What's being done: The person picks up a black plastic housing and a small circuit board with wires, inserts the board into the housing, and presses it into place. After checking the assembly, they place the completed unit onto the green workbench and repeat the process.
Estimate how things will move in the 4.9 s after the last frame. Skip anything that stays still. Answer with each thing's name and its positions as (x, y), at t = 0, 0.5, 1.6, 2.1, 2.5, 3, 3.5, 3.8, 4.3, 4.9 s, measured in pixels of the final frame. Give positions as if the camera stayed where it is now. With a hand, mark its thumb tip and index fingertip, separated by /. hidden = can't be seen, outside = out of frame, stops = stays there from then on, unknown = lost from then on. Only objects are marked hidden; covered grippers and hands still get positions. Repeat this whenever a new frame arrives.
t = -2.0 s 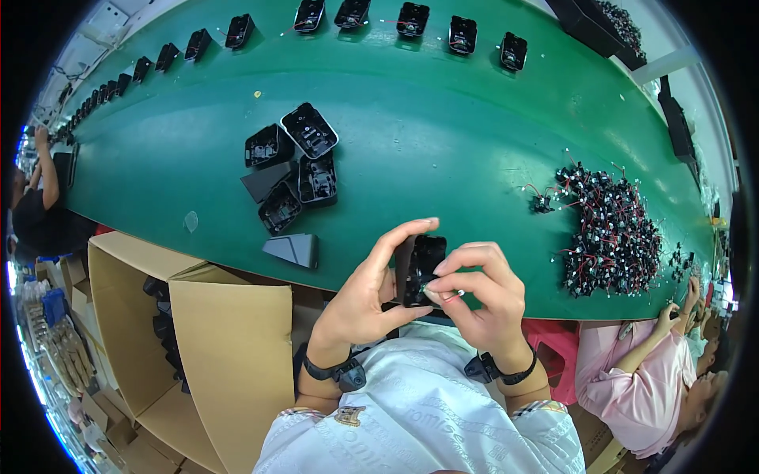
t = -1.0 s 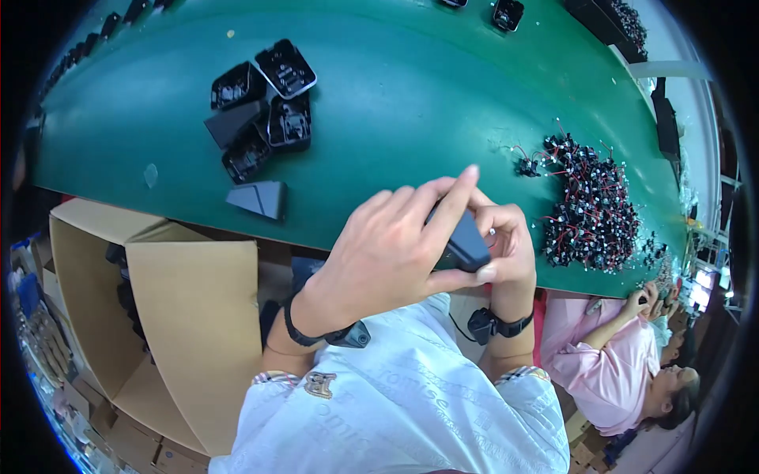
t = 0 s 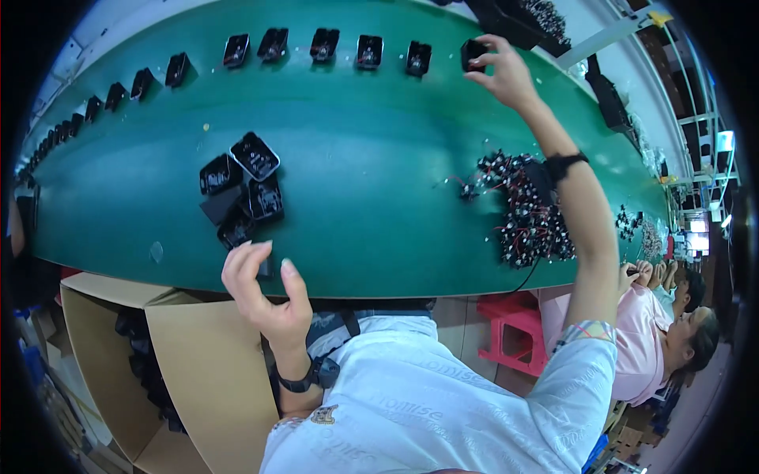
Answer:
black plastic housing: (474, 56) (449, 67) (419, 68) stops
black plastic housing: (261, 265) (255, 267) (350, 224) (355, 219) (365, 224) (376, 257) (371, 263) (369, 262) (380, 249) (370, 245)
small circuit board with wires: hidden hidden hidden hidden (408, 229) (410, 255) (393, 280) (387, 277) (405, 245) (382, 227)
left hand: (284, 265)/(266, 248) (268, 262)/(252, 254) (374, 237)/(353, 190) (371, 233)/(349, 185) (366, 248)/(361, 190) (369, 280)/(377, 225) (357, 286)/(387, 244) (349, 281)/(384, 244) (367, 265)/(371, 228) (377, 258)/(358, 220)
right hand: (466, 76)/(472, 65) (446, 86)/(452, 75) (427, 206)/(425, 175) (457, 206)/(466, 172) (414, 234)/(414, 224) (408, 259)/(411, 249) (396, 283)/(397, 269) (393, 279)/(392, 267) (405, 250)/(413, 245) (379, 233)/(383, 230)

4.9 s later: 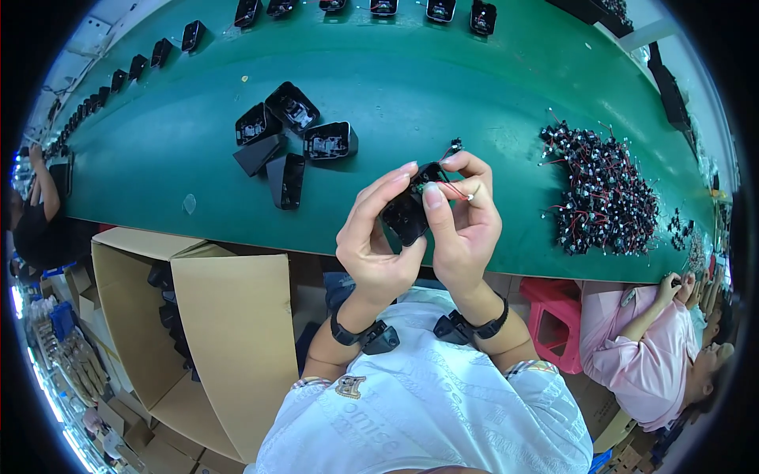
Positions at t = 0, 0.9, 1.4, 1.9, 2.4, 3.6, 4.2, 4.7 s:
black plastic housing: (412, 206) (404, 231) (418, 238) (476, 203) (502, 65) (479, 17) stops
black plastic housing: (330, 142) (330, 142) (330, 142) (330, 142) (330, 142) (382, 166) (387, 182) (414, 206)
small circuit board with wires: (429, 187) (415, 232) (424, 241) hidden hidden hidden hidden hidden
small circuit board with wires: (455, 146) (455, 146) (455, 146) (455, 146) (455, 146) (480, 154) (473, 176) (445, 204)
left hand: (421, 222)/(402, 176) (389, 257)/(425, 211) (397, 253)/(451, 196) (447, 209)/(459, 153) (381, 170)/(380, 147) (390, 178)/(384, 142) (401, 204)/(385, 148) (419, 232)/(425, 167)
right hand: (425, 194)/(429, 191) (425, 245)/(418, 210) (443, 258)/(432, 236) (495, 247)/(493, 214) (501, 98)/(504, 78) (465, 164)/(464, 156) (483, 179)/(486, 173) (461, 206)/(466, 205)

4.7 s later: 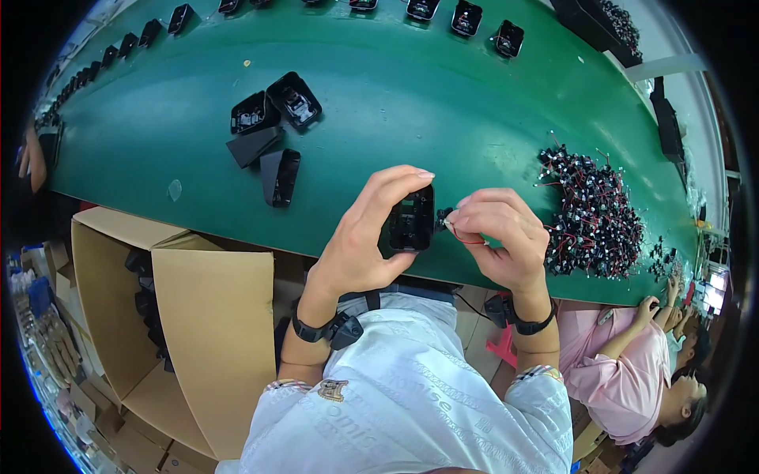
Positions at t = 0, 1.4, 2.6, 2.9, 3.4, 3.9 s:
black plastic housing: (412, 217) (419, 225) (435, 220) (498, 116) (516, 42) (495, 40)
small circuit board with wires: (446, 219) (427, 237) hidden hidden hidden hidden
left hand: (411, 241)/(428, 179) (400, 267)/(421, 206) (441, 203)/(453, 234) (420, 186)/(433, 195) (400, 207)/(405, 202) (281, 204)/(275, 190)
right hand: (458, 220)/(464, 221) (440, 276)/(446, 235) (468, 253)/(470, 222) (485, 152)/(512, 129) (502, 58)/(515, 47) (556, 118)/(562, 100)

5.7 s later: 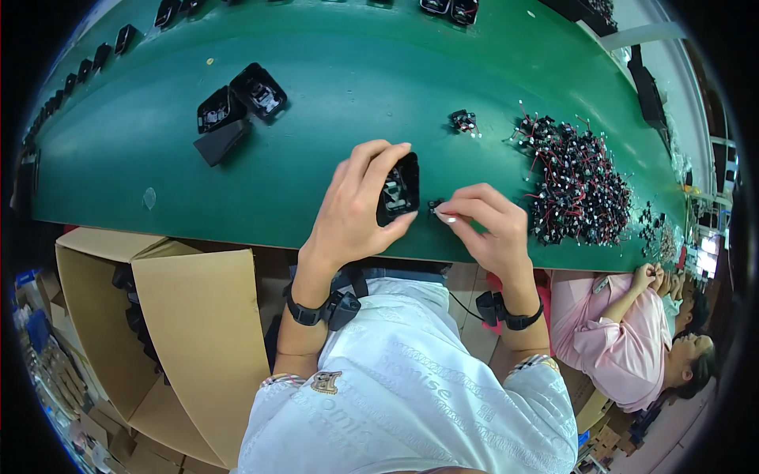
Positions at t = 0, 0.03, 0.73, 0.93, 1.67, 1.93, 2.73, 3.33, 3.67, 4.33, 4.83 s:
black plastic housing: (398, 190) (399, 191) (401, 197) (397, 191) (395, 200) (402, 206) (435, 187) (434, 208) (405, 231) (395, 222) (437, 205)
small circuit board with wires: (436, 207) (438, 205) (424, 212) (426, 209) (407, 215) (405, 222) hidden hidden (397, 248) (393, 239) hidden
left hand: (404, 210)/(404, 144) (407, 214)/(407, 146) (415, 231)/(399, 150) (414, 219)/(389, 151) (418, 229)/(388, 154) (418, 246)/(404, 153) (438, 218)/(426, 141) (442, 253)/(432, 162) (409, 281)/(399, 185) (402, 270)/(391, 175) (439, 244)/(433, 163)
right hand: (446, 217)/(445, 208) (448, 215)/(448, 206) (429, 220)/(434, 211) (428, 215)/(438, 208) (411, 223)/(416, 210) (411, 230)/(414, 218) (451, 240)/(437, 202) (437, 234)/(442, 218) (410, 260)/(409, 247) (408, 239)/(404, 224) (448, 250)/(439, 224)

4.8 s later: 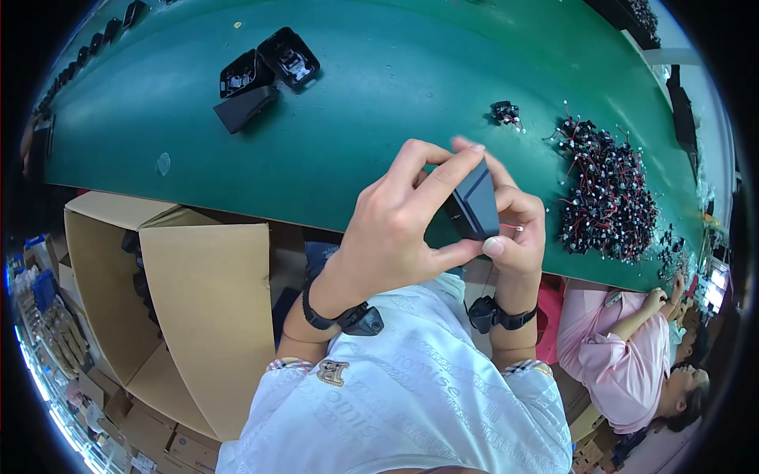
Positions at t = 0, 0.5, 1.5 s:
black plastic housing: (473, 198) (461, 178) (453, 174)
left hand: (469, 238)/(475, 153) (470, 213)/(465, 157) (453, 204)/(471, 156)
right hand: (480, 247)/(473, 217) (503, 204)/(458, 187) (482, 205)/(456, 186)

